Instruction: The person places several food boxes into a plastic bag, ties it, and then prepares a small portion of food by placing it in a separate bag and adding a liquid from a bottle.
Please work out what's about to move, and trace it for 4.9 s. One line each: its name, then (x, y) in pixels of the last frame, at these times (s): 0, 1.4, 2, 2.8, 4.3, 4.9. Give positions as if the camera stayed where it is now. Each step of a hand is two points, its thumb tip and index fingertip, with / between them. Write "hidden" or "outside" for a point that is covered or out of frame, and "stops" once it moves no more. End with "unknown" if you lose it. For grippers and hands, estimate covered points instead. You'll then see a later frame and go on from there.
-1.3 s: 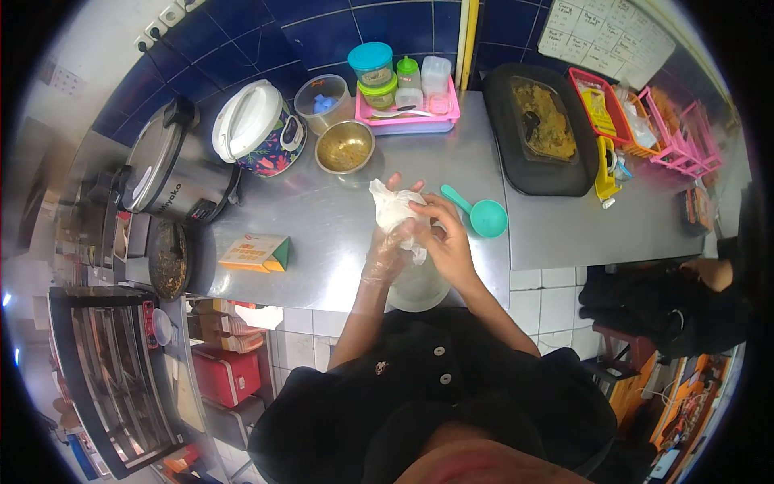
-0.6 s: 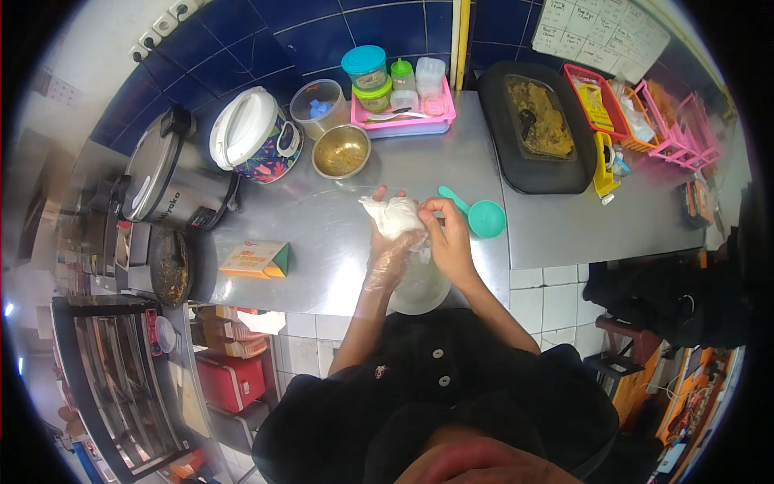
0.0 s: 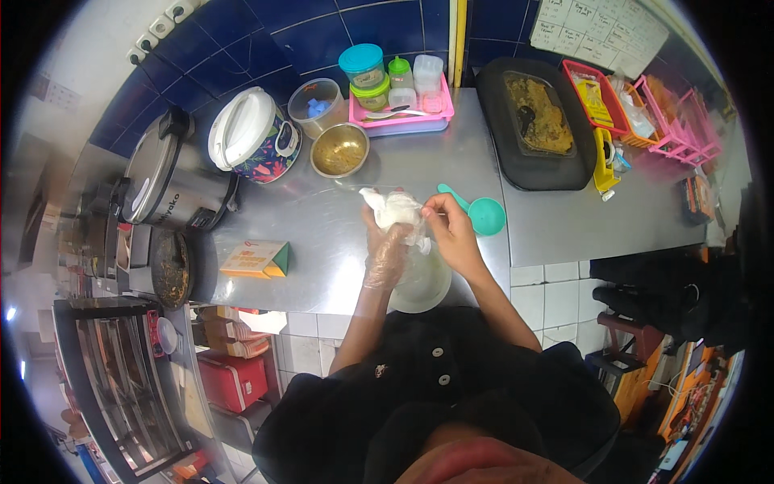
white rice ball: hidden (400, 249) (402, 232) (406, 253) (410, 255) (413, 253)
white paper wrapper: (397, 214) (444, 232) (465, 229) (438, 284) (445, 279) (445, 277)
left hand: (407, 225)/(381, 190) (377, 220)/(409, 215) (390, 231)/(404, 213) (418, 248)/(416, 235) (401, 241)/(406, 227) (394, 242)/(401, 223)
right hand: (423, 214)/(425, 213) (469, 204)/(469, 195) (517, 188)/(517, 184) (416, 244)/(414, 235) (443, 270)/(435, 231) (442, 261)/(437, 227)

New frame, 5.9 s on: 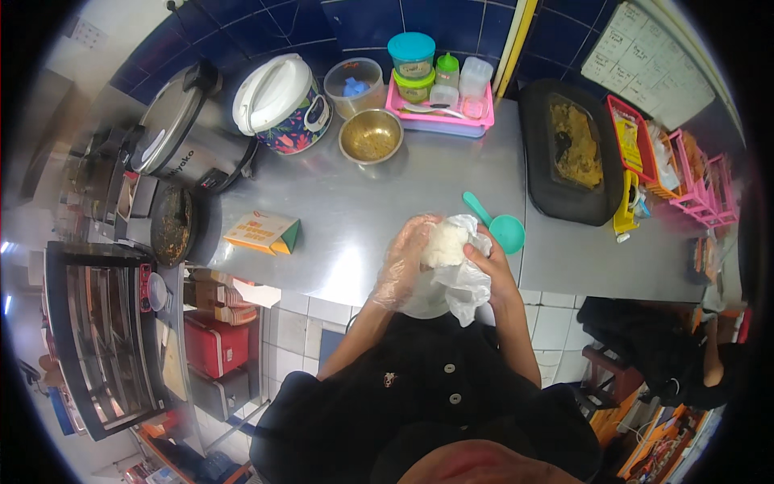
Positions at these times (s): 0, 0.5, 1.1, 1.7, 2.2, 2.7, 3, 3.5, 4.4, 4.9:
white rice ball: (444, 244) (468, 226) (452, 231) (421, 259) (417, 264) (408, 242) stops
white paper wrapper: (464, 269) (491, 264) (484, 262) (492, 280) (506, 280) (443, 267) (438, 274) (436, 290) stops
squeeze bottle with green cap: (446, 71) (446, 71) (446, 71) (446, 71) (446, 71) (446, 71) (446, 71) (446, 71) (460, 56) (370, 243)
clear plastic bowl: (423, 290) (423, 290) (423, 290) (423, 290) (423, 290) (361, 255) (402, 243) (417, 245) stops
left hand: (425, 227)/(438, 223) (402, 186)/(412, 181) (442, 222)/(438, 200) (421, 248)/(423, 242) (427, 267)/(415, 242) (321, 254)/(321, 260) (364, 243)/(361, 248) (380, 243)/(375, 249) (370, 215)/(365, 210) (377, 245)/(350, 224)
right hand: (464, 247)/(462, 226) (493, 232)/(480, 219) (481, 231)/(476, 215) (518, 241)/(514, 230) (537, 273)/(545, 259) (469, 263)/(475, 239) (456, 260)/(464, 240) (483, 275)/(499, 261) (451, 59)/(478, 46) (425, 249)/(414, 245)

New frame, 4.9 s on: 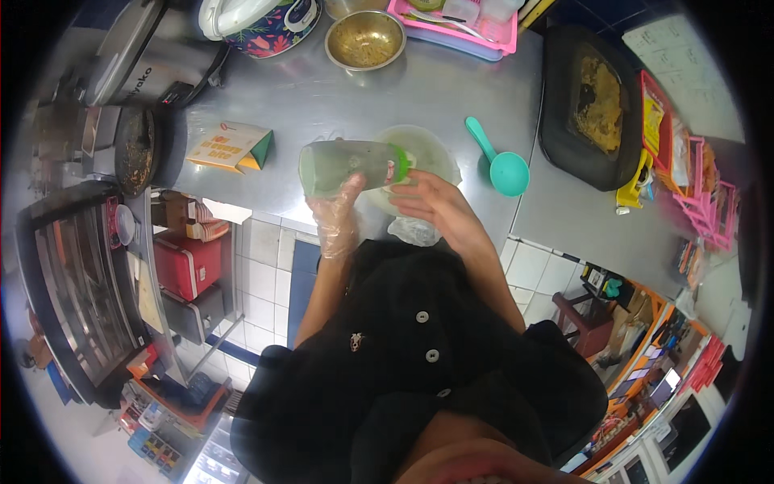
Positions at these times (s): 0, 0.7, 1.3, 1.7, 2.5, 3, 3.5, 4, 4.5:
squeeze bottle with green cap: (353, 167) (349, 161) (330, 150) (431, 67) outside stops
teal plastic scoop: (503, 168) (503, 168) (503, 168) (503, 168) (503, 168) (500, 120) (407, 172) (401, 186) (397, 157)
left hand: (362, 173)/(330, 143) (370, 164)/(332, 141) (306, 148)/(310, 137) (313, 135)/(346, 123) (370, 160)/(358, 136) (376, 151)/(370, 141) (372, 149)/(372, 141) (374, 149)/(373, 144) (366, 147)/(363, 138)
right hand: (419, 182)/(405, 172) (478, 177)/(470, 163) (382, 209)/(380, 182) (426, 75)/(446, 54) outside (517, 129)/(528, 124) (439, 175)/(440, 152) (421, 187)/(398, 166) (406, 163)/(408, 147)

